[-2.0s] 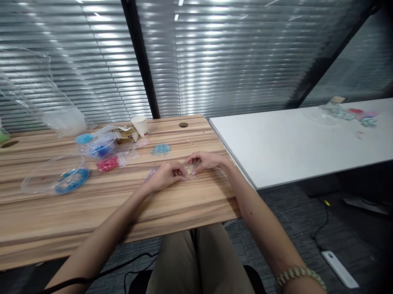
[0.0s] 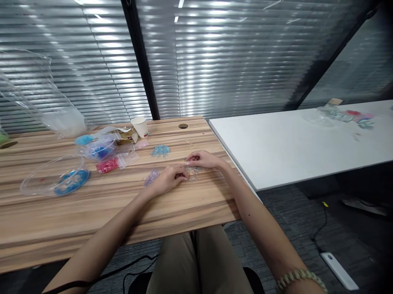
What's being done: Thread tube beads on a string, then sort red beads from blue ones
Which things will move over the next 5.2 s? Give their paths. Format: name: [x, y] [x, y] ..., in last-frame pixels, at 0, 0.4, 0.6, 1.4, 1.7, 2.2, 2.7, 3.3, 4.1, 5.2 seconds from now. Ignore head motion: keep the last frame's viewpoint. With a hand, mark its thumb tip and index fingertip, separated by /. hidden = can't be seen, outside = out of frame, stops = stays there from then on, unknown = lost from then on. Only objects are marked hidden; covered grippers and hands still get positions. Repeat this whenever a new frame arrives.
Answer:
left hand: [187, 177]/[189, 180] [174, 177]/[174, 180] [174, 168]/[174, 173] [183, 176]/[183, 172] [186, 177]/[188, 177] [184, 176]/[189, 173] [183, 173]/[187, 171] [180, 172]/[182, 174] [176, 169]/[178, 170] [181, 176]/[186, 164]
right hand: [187, 165]/[186, 164] [187, 163]/[187, 164] [187, 160]/[188, 163] [189, 171]/[188, 168] [192, 167]/[189, 165] [190, 169]/[187, 166] [190, 170]/[188, 167] [187, 168]/[186, 168] [183, 160]/[187, 166] [179, 156]/[176, 162]

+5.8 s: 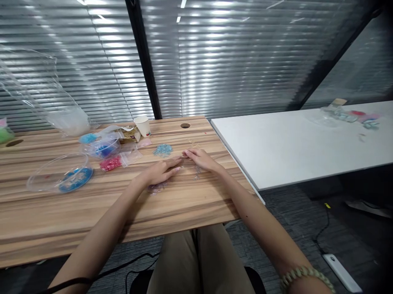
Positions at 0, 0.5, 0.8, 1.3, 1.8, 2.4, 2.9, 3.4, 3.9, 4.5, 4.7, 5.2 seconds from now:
thin clear string with tube beads: [182, 158] [183, 159] [180, 157] [192, 157] [193, 162] [195, 165] [194, 165] [193, 165] [193, 166] [189, 167] stops
left hand: [181, 171]/[185, 160] [180, 169]/[185, 166] [174, 163]/[177, 157] [186, 171]/[192, 162] [190, 177]/[196, 169] [193, 182]/[199, 173] [191, 180]/[197, 173] [191, 180]/[197, 172] [191, 180]/[196, 172] [187, 175]/[192, 173] stops
right hand: [184, 151]/[183, 159] [185, 151]/[184, 159] [190, 149]/[188, 157] [192, 149]/[196, 161] [195, 159]/[194, 162] [196, 166]/[195, 167] [195, 166]/[194, 167] [197, 166]/[195, 167] [196, 168]/[194, 167] [193, 168]/[191, 169] [194, 168]/[193, 168] [191, 170]/[191, 171]

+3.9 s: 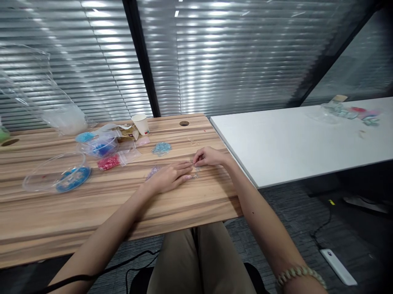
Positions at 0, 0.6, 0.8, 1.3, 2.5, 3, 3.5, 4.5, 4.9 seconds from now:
thin clear string with tube beads: [192, 164] [188, 165] [190, 165] [188, 167] [185, 166] [183, 165] stops
left hand: [190, 178]/[195, 170] [186, 174]/[191, 172] [185, 172]/[189, 171] [183, 172]/[188, 171] [183, 169]/[184, 172] [182, 168]/[182, 171] [181, 167]/[181, 165] [181, 168]/[181, 170] [179, 167]/[181, 169]
right hand: [196, 166]/[193, 165] [192, 166]/[190, 167] [193, 166]/[192, 167] [190, 168]/[190, 169] [188, 167]/[186, 168] [186, 167]/[182, 168] stops

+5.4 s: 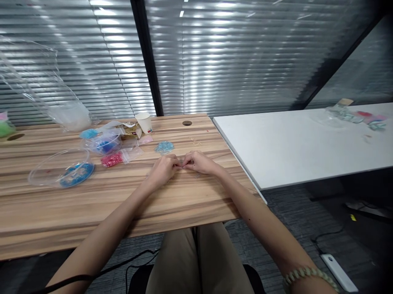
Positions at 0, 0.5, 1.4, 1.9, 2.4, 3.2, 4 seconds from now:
thin clear string with tube beads: [182, 167] [174, 167] [182, 161] [192, 160] [206, 157] [198, 159] [200, 157]
left hand: [177, 166]/[181, 168] [170, 168]/[174, 170] [177, 170]/[177, 173] [176, 173]/[176, 175] [196, 176]/[201, 165] [192, 170]/[193, 152] [194, 173]/[196, 154]
right hand: [184, 167]/[180, 169] [176, 169]/[173, 171] [187, 153]/[186, 157] [210, 152]/[208, 153] [212, 157]/[211, 158] [202, 161]/[201, 161] [205, 159]/[203, 159]

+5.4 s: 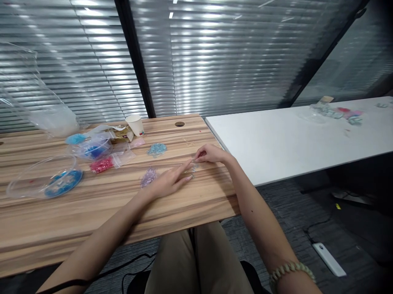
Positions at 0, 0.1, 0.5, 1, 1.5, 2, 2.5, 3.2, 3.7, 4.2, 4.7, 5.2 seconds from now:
left hand: [190, 179]/[192, 159] [191, 180]/[195, 162] [191, 179]/[195, 164] [187, 176]/[192, 161] [186, 175]/[190, 162] [191, 179]/[194, 163] [190, 178]/[193, 164] [191, 180]/[196, 166] [188, 177]/[190, 162] [188, 178]/[190, 162] [185, 175]/[185, 159] [187, 177]/[185, 164]

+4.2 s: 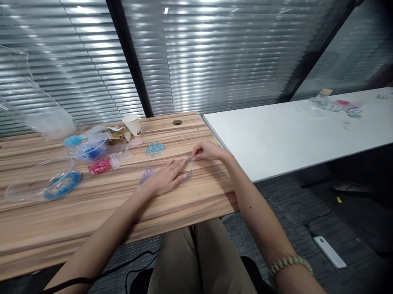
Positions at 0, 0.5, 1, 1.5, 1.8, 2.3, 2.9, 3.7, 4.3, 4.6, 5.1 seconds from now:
thin clear string with tube beads: [190, 158] [194, 161] [186, 162] [185, 161] [185, 160] [184, 161] [185, 161] [180, 162] [178, 161] [177, 158] [182, 153]
left hand: [186, 176]/[189, 159] [183, 173]/[183, 157] [185, 175]/[184, 162] [187, 180]/[188, 162] [187, 182]/[191, 167] [188, 179]/[191, 167] [182, 174]/[184, 160] [179, 171]/[181, 173] [178, 169]/[181, 168] [177, 167]/[179, 166] [181, 171]/[185, 160]
right hand: [194, 160]/[193, 160] [199, 164]/[199, 164] [191, 163]/[191, 164] [189, 162]/[187, 165] [188, 161]/[186, 160] [186, 160]/[184, 161] [190, 165]/[186, 161] [184, 163]/[182, 164] [182, 160]/[178, 161] [180, 159]/[176, 159] [186, 149]/[182, 148]

